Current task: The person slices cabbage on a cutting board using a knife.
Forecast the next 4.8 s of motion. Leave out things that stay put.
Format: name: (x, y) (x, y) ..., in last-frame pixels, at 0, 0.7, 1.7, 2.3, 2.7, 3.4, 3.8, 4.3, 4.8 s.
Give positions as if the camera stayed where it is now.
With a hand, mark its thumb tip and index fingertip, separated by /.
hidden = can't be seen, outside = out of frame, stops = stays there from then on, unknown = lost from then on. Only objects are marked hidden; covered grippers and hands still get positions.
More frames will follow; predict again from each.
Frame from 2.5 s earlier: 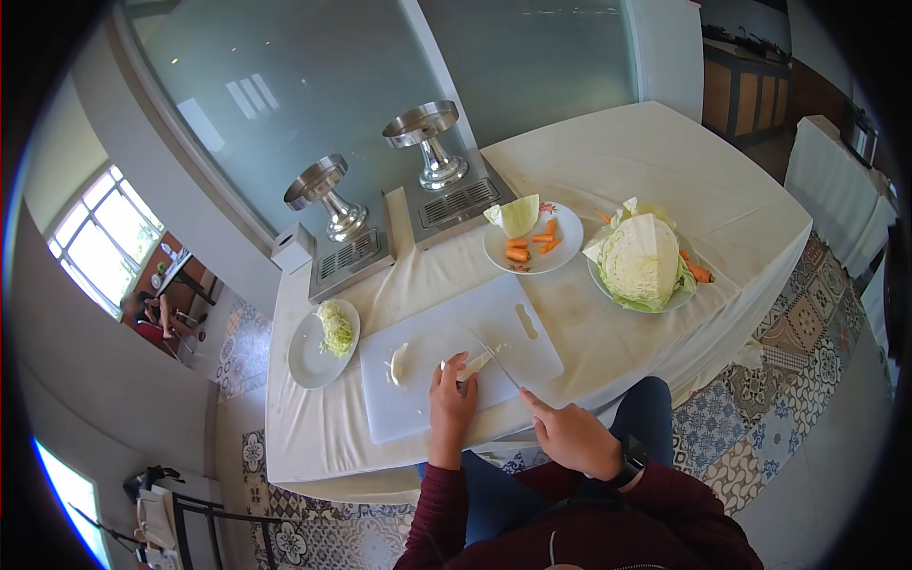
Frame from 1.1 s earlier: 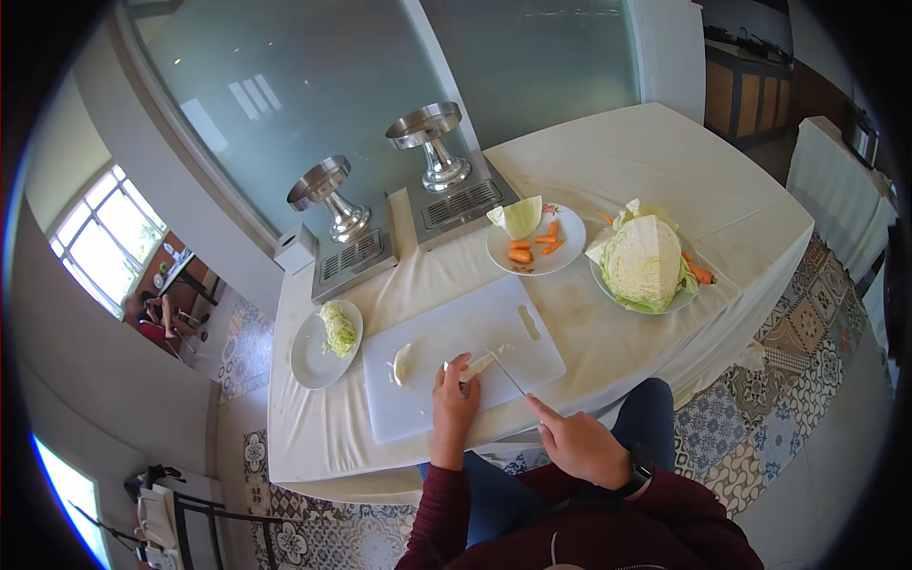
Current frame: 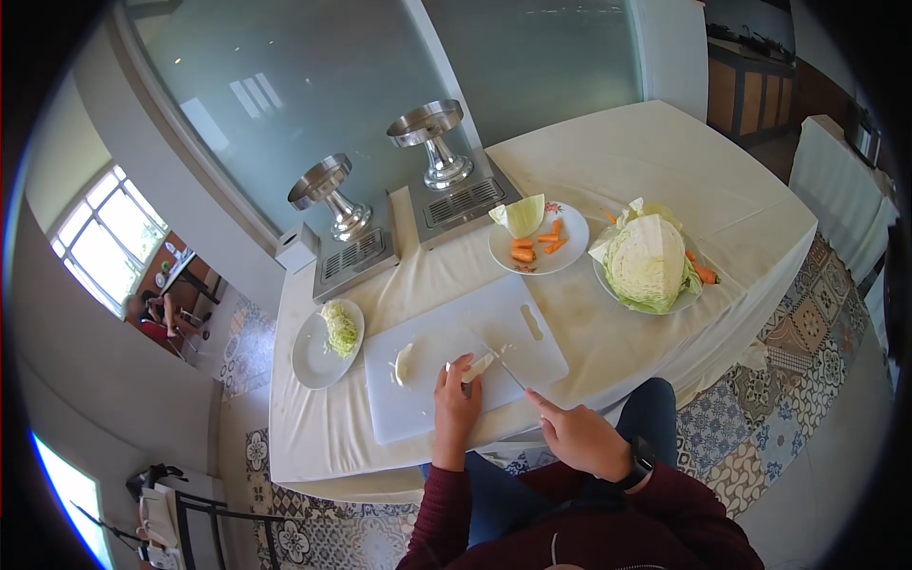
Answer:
right hand: (543, 425)/(532, 387) (543, 430)/(531, 395) (536, 427)/(528, 390) (531, 414)/(520, 380) (543, 423)/(530, 388) (539, 423)/(526, 389) (537, 424)/(525, 391) (542, 431)/(531, 398) (527, 410)/(517, 379)

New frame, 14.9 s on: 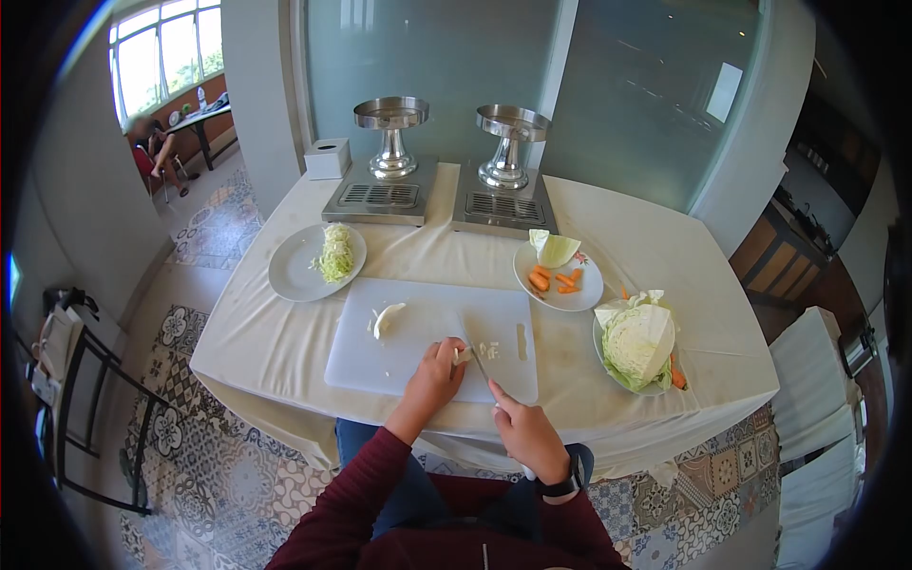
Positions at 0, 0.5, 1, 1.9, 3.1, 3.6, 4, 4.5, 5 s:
kitchen knife: (482, 368) (484, 371) (494, 371) (488, 378) (489, 377) (491, 383) (484, 369) (487, 373) (494, 377)
right hand: (495, 410)/(491, 381) (499, 417)/(495, 387) (509, 418)/(507, 389) (502, 426)/(501, 393) (502, 425)/(501, 392) (507, 434)/(504, 401) (499, 412)/(496, 384) (503, 421)/(500, 391) (509, 425)/(508, 393)

